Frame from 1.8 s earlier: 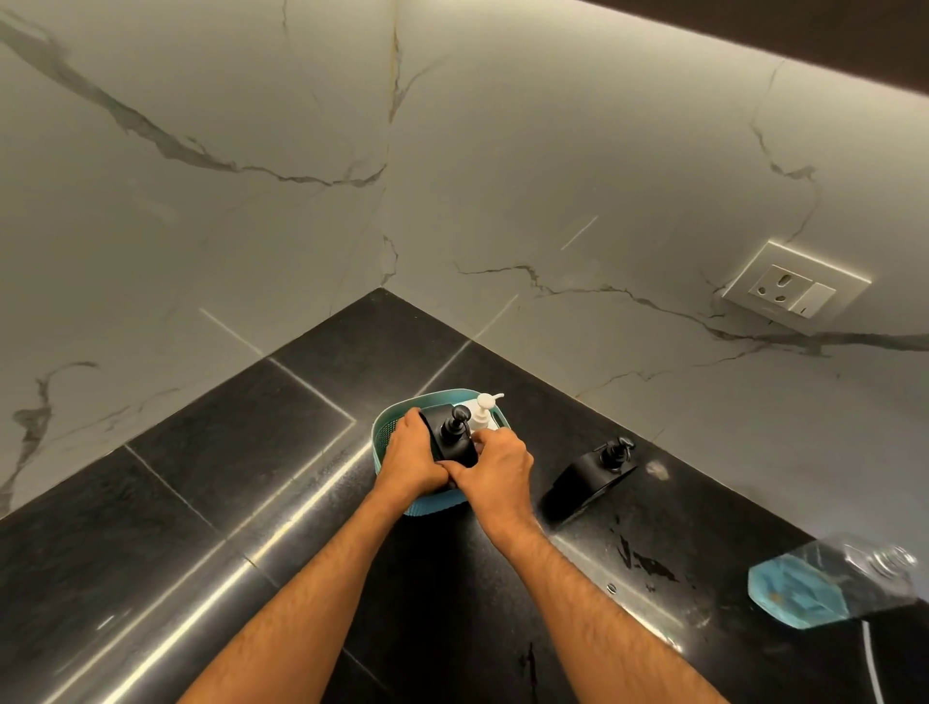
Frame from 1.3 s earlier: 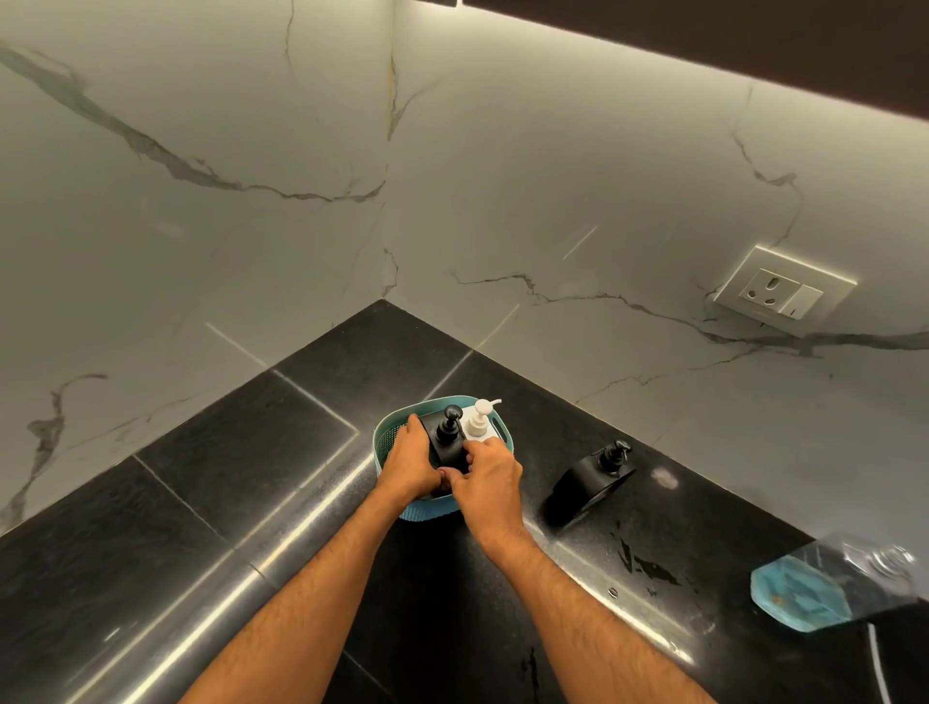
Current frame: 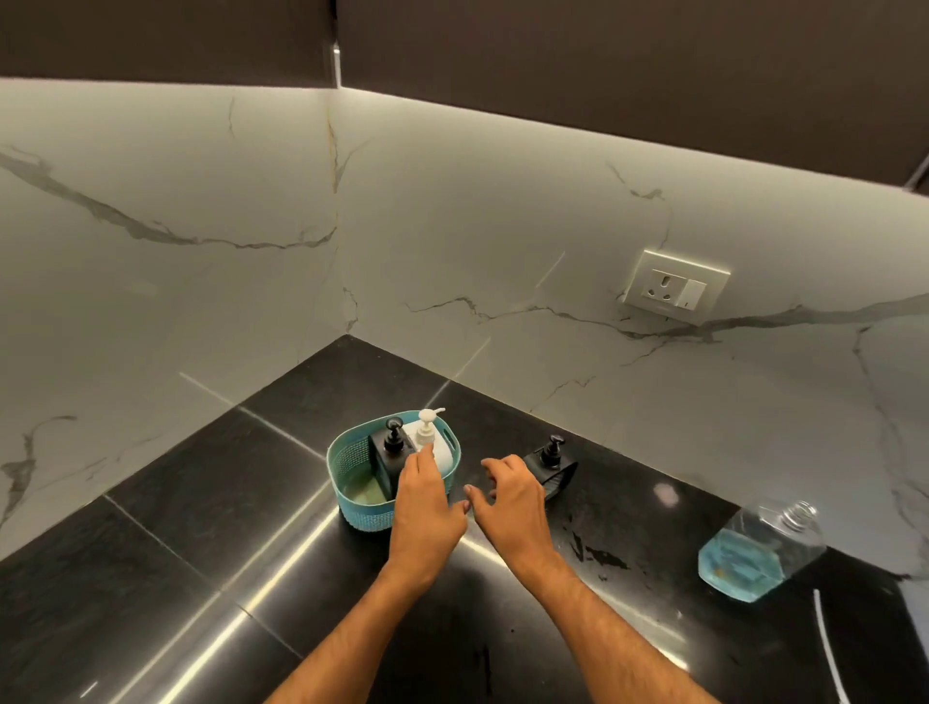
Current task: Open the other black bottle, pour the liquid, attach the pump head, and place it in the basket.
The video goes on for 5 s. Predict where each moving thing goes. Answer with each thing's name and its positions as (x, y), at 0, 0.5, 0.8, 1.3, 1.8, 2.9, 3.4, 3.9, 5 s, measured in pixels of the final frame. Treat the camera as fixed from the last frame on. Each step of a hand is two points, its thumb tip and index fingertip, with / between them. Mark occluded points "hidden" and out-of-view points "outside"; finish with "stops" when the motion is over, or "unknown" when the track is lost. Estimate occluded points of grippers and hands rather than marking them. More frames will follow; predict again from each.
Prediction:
black dispenser bottle with clear window: (549, 476) (542, 480) (544, 477) (549, 489) (572, 527) (585, 570) stops
black pump head with short tube: (553, 450) (553, 449) (549, 450) (556, 465) (582, 496) (628, 550) (626, 563) stops
left hand: (470, 501)/(439, 451) (549, 505)/(508, 449) (557, 494)/(517, 445) (560, 506)/(544, 476) (572, 537)/(570, 509) (599, 592)/(602, 563) (608, 602)/(608, 569) (604, 591)/(608, 565) (603, 593)/(607, 566)
right hand: (466, 489)/(479, 465) (563, 501)/(580, 469) (565, 490)/(572, 436) (574, 497)/(568, 459) (586, 540)/(599, 502) (604, 547)/(627, 543) (617, 584)/(609, 519) (608, 559)/(625, 536) (610, 558)/(628, 517)

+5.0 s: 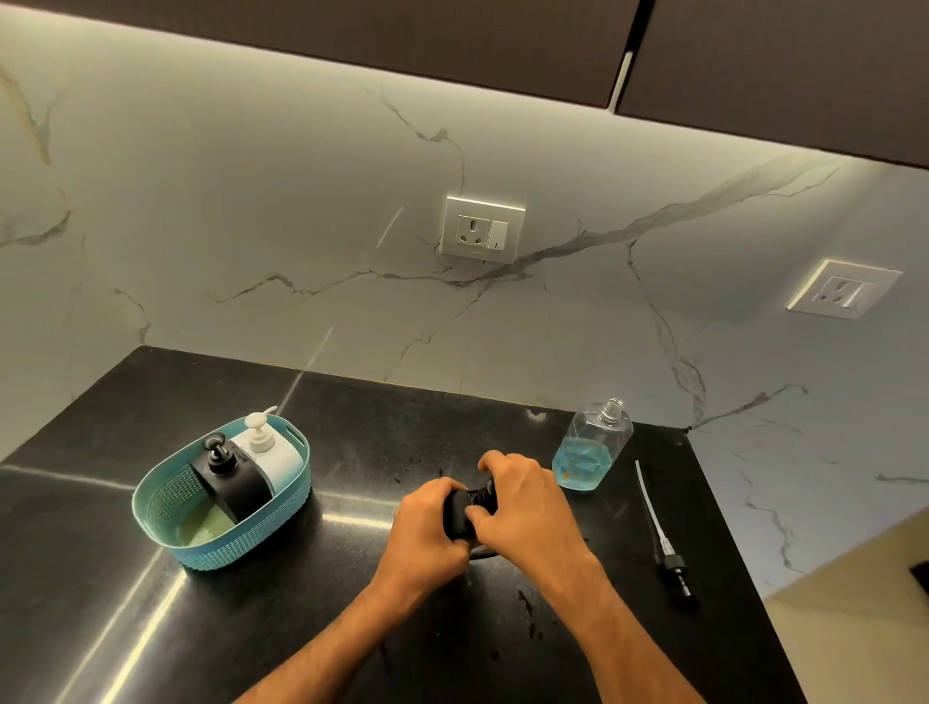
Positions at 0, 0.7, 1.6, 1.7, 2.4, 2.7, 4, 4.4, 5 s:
black dispenser bottle with clear window: (463, 518) (479, 525) (463, 524) (465, 525) (468, 530) (470, 530) (508, 457) (513, 464) (499, 460)
black pump head with short tube: (485, 498) (510, 489) (532, 569) (529, 571) (526, 567) (526, 566) (529, 584) stops
clear bottle of blue liquid: (592, 446) (592, 446) (592, 446) (592, 446) (592, 446) (592, 446) (610, 440) (615, 451) (604, 448)
left hand: (470, 538)/(469, 511) (485, 542)/(470, 505) (500, 543)/(448, 527) (506, 546)/(451, 530) (493, 564)/(451, 510) (494, 555)/(446, 500) (533, 476)/(511, 452) (540, 481)/(515, 460) (526, 480)/(496, 458)
right hand: (467, 506)/(477, 461) (501, 503)/(499, 480) (516, 584)/(532, 561) (512, 585)/(529, 563) (502, 575)/(530, 552) (502, 573)/(531, 552) (585, 463)/(600, 431) (581, 469)/(601, 444) (578, 468)/(605, 439)

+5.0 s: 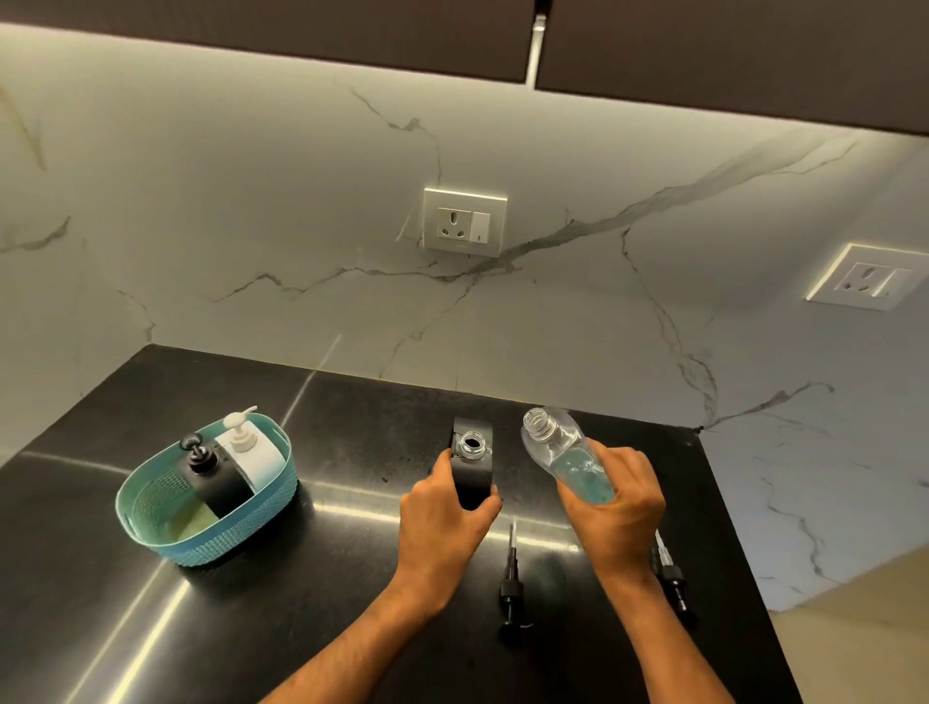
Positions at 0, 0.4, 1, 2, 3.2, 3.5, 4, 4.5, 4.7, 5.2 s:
black dispenser bottle with clear window: (472, 464) (458, 481) (451, 493) stops
clear bottle of blue liquid: (569, 457) (535, 472) (543, 495) (548, 479) stops
left hand: (499, 486)/(470, 462) (484, 507)/(455, 477) (474, 524)/(447, 487) (470, 512)/(443, 477) stops
right hand: (557, 474)/(587, 444) (544, 489)/(568, 451) (537, 513)/(553, 467) (545, 505)/(551, 450) stops

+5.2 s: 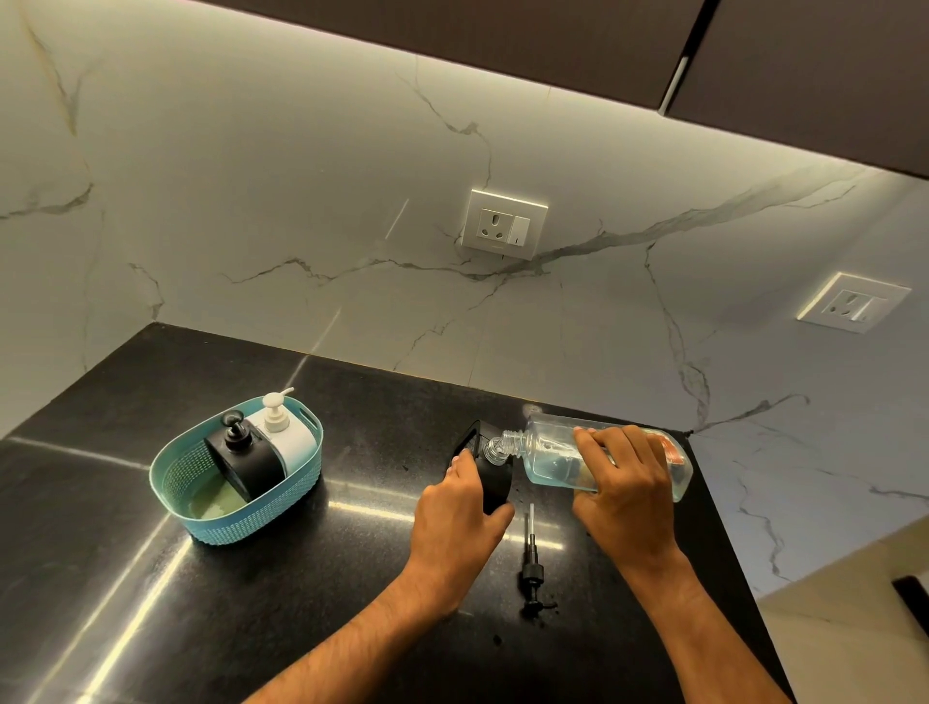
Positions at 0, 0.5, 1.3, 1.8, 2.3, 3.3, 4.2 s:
black dispenser bottle with clear window: (492, 472) (490, 470) (494, 445) (506, 439) (505, 441) (502, 438) (493, 479)
black pump head with short tube: (533, 575) (533, 575) (533, 575) (533, 575) (533, 575) (533, 575) (602, 478)
clear bottle of blue liquid: (598, 457) (595, 454) (572, 439) (596, 442) (592, 441) (592, 430) (592, 430)
left hand: (512, 496)/(482, 458) (509, 495)/(479, 457) (502, 474)/(486, 436) (498, 468)/(491, 430) (502, 455)/(490, 418) (500, 451)/(484, 417) (485, 495)/(478, 459)
right hand: (580, 487)/(588, 435) (576, 483)/(583, 434) (564, 466)/(585, 435) (584, 457)/(602, 420) (585, 455)/(595, 422) (589, 480)/(606, 473) (586, 478)/(600, 459)

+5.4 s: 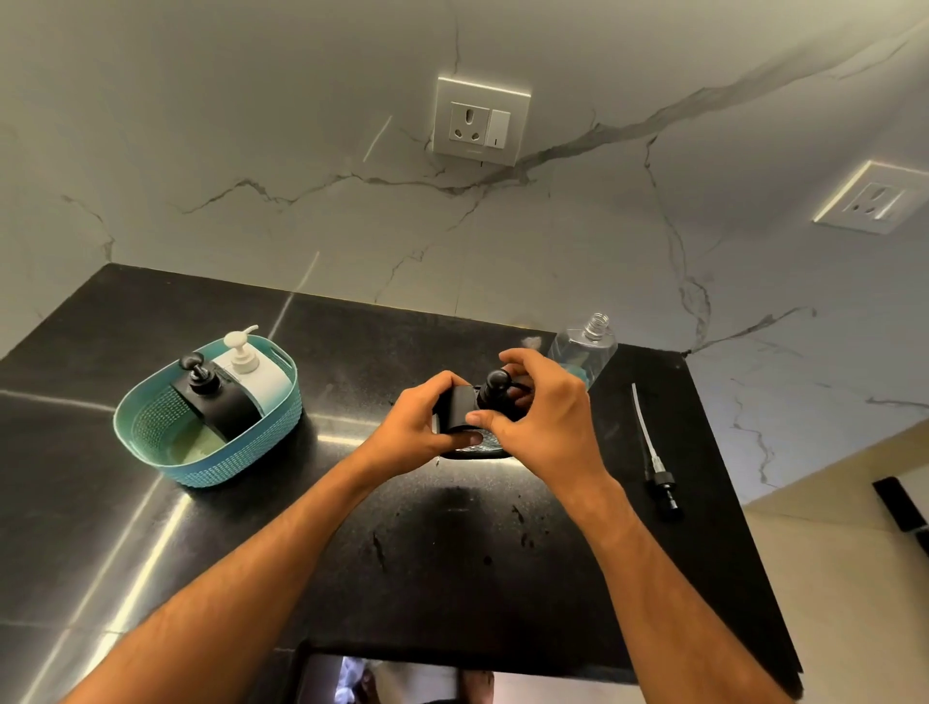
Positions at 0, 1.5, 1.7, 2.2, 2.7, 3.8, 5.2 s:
black dispenser bottle with clear window: (469, 422) (469, 421) (468, 420) (473, 422) (471, 422) (464, 421) (201, 399)
black pump head with short tube: (496, 389) (499, 390) (499, 391) (503, 395) (503, 393) (491, 389) (207, 351)
left hand: (481, 437)/(472, 399) (482, 437)/(473, 398) (483, 438)/(473, 401) (488, 441)/(480, 402) (488, 441)/(480, 401) (475, 437)/(467, 398) (180, 399)/(131, 355)
right hand: (469, 414)/(503, 355) (481, 413)/(503, 364) (480, 416)/(500, 365) (487, 418)/(506, 370) (477, 414)/(507, 381) (465, 410)/(494, 382) (199, 430)/(222, 377)

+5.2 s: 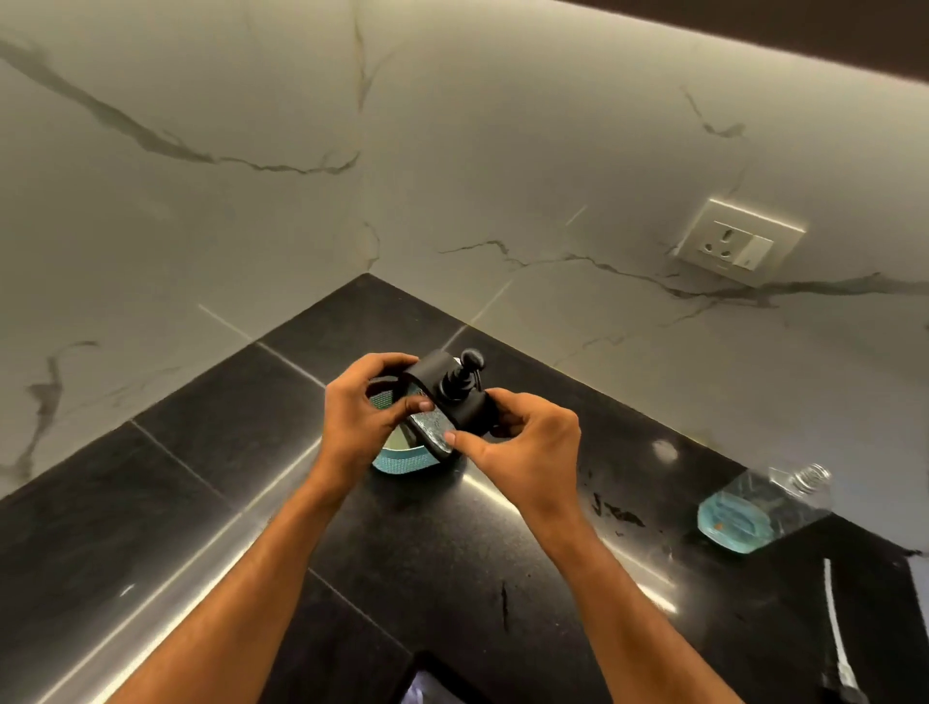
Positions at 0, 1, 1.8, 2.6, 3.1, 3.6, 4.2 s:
black soap dispenser: (425, 403) (425, 403) (425, 403) (425, 403) (443, 402) (553, 390) (598, 385)
black dispenser bottle with clear window: (444, 408) (390, 406) (390, 413) (394, 418) (410, 407) (522, 383) (571, 372)
black pump head with short tube: (463, 373) (401, 386) (395, 395) (393, 395) (412, 383) (529, 361) (579, 352)
teal plastic basket: (404, 440) (404, 440) (404, 440) (419, 410) (436, 404) (549, 394) (594, 393)
white soap dispenser: (457, 395) (457, 395) (457, 395) (457, 395) (474, 395) (585, 397) (628, 399)
left hand: (433, 403)/(415, 358) (400, 445)/(370, 373) (406, 439)/(368, 379) (386, 443)/(384, 418) (394, 432)/(405, 411) (496, 396)/(514, 387) (544, 384)/(560, 379)
right hand: (447, 434)/(472, 398) (376, 426)/(405, 410) (391, 425)/(408, 421) (484, 391)/(493, 378) (497, 399)/(485, 391) (606, 419)/(596, 418) (652, 427)/(640, 425)

